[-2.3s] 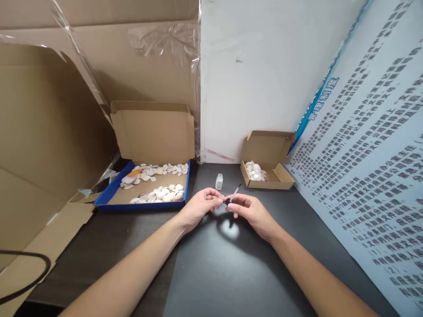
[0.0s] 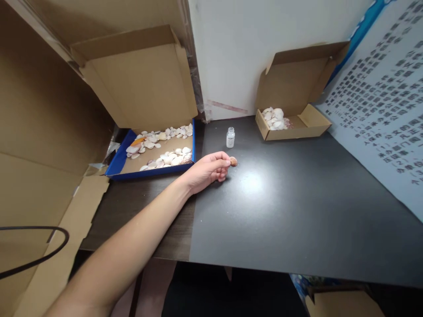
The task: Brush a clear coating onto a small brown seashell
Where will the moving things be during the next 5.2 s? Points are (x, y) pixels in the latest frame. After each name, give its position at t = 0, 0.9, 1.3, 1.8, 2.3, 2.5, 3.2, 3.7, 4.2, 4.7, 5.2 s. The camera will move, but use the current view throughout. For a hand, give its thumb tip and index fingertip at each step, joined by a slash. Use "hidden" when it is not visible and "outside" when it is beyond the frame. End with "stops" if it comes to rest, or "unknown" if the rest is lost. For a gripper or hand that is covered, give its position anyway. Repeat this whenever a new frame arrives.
black-capped applicator brush: hidden hidden (254, 151) (252, 157) (251, 157) (254, 155) (249, 159) stops

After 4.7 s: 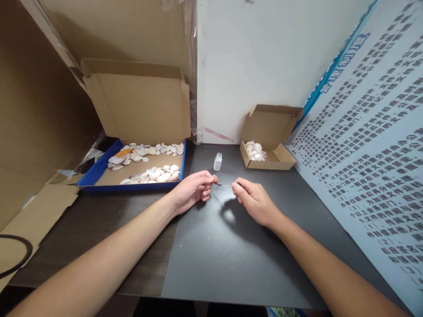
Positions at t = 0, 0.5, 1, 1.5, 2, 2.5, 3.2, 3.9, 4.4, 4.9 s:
small brown seashell: (215, 180) (217, 183) (219, 182) (216, 187) (216, 188) (215, 190) (215, 190) (215, 189) stops
left hand: (216, 180)/(211, 184) (217, 181)/(211, 185) (220, 182)/(216, 186) (220, 183)/(216, 189) (218, 185)/(214, 191) (218, 187)/(212, 192) (217, 188)/(213, 193) (215, 186)/(213, 190) (216, 186)/(212, 190) (213, 187)/(209, 187)
right hand: (233, 184)/(238, 198) (236, 181)/(241, 197) (238, 180)/(244, 195) (238, 179)/(244, 195) (240, 178)/(242, 195) (233, 184)/(242, 198) (236, 183)/(244, 199) (236, 184)/(240, 198) (233, 186)/(241, 200) (233, 188)/(237, 201)

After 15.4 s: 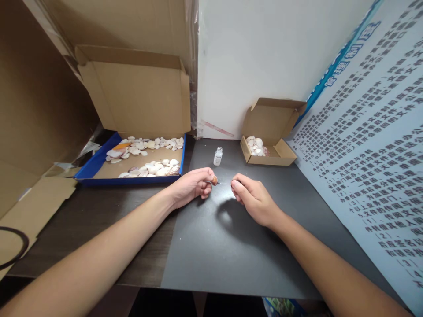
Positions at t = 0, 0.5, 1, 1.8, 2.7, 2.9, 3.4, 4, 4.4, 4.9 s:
right hand: (231, 182)/(237, 195) (235, 178)/(238, 194) (234, 177)/(239, 192) (235, 180)/(239, 195) (239, 176)/(240, 192) stops

